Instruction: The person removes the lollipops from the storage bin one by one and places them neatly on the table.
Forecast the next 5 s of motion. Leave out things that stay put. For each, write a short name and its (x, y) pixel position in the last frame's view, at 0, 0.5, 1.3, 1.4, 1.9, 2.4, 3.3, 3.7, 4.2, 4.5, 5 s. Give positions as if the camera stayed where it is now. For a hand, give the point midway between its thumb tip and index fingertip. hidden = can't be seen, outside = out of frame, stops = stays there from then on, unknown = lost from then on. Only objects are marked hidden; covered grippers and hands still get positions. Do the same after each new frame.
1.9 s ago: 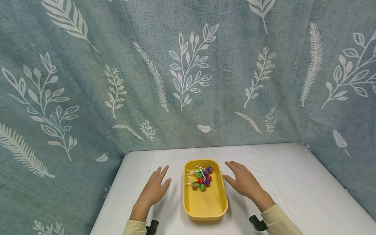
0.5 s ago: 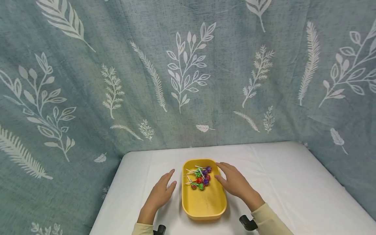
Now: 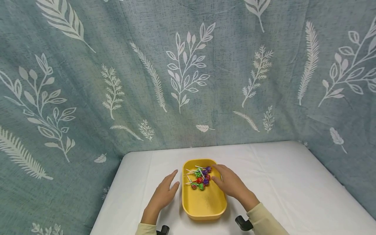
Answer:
purple lollipop: (206, 182) (206, 182) (206, 182) (206, 182) (206, 182) (205, 181) (203, 179) (203, 179) (204, 179) (205, 177) (211, 173)
right hand: (215, 170) (213, 171) (208, 178) (208, 179) (207, 181) (209, 179) (209, 180) (208, 180) (207, 179) (208, 177) (212, 173)

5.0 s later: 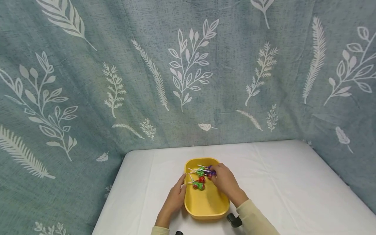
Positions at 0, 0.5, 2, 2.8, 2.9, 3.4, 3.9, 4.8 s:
purple lollipop: (213, 173) (219, 170) (238, 170) (237, 173) stops
right hand: (215, 172) (220, 169) (239, 169) (239, 172) (239, 172) (239, 173) (239, 171) (224, 165)

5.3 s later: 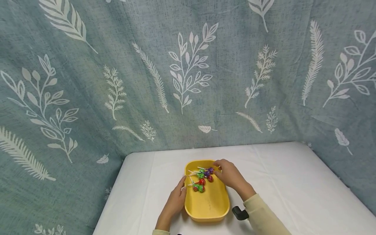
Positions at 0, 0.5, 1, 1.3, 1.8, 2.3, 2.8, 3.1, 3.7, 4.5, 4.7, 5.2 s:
red lollipop: (201, 182) (201, 182) (201, 182) (201, 182) (200, 182) (201, 181) (202, 178) (204, 175) (209, 172) (219, 170) (223, 171) (231, 173)
right hand: (217, 167) (208, 168) (205, 174) (205, 177) (205, 179) (205, 180) (208, 176) (208, 173) (212, 169) (222, 168) (226, 168) (234, 170)

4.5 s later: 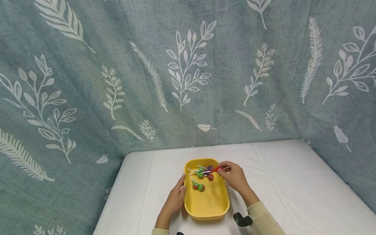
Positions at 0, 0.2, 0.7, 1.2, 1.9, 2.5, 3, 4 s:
red lollipop: (219, 169) (222, 169) (231, 171) (238, 174) (238, 179) stops
right hand: (222, 167) (226, 167) (234, 169) (242, 172) (241, 178) (241, 178) (242, 176) (228, 167)

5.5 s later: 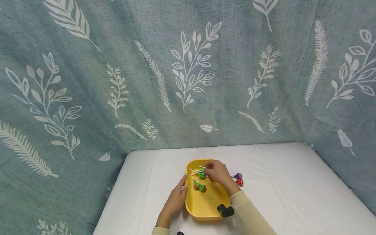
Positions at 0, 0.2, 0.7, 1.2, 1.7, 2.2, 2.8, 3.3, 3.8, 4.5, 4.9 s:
green and red lollipop: (203, 187) (203, 187) (203, 187) (203, 189) (202, 185) (203, 178) (205, 172) (209, 171) (213, 172) (222, 173) (227, 174)
right hand: (208, 166) (207, 170) (205, 180) (204, 184) (207, 182) (208, 178) (209, 174) (212, 170) (215, 170) (224, 171) (229, 172)

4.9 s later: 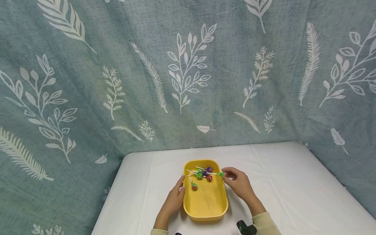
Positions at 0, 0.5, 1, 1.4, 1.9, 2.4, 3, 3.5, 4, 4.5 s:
green and red lollipop: (224, 174) (228, 176) (234, 179) (239, 181) (241, 185) (239, 187) stops
right hand: (225, 171) (230, 172) (234, 175) (240, 176) (242, 182) (241, 185) (240, 185) (241, 185) (241, 182) (235, 173)

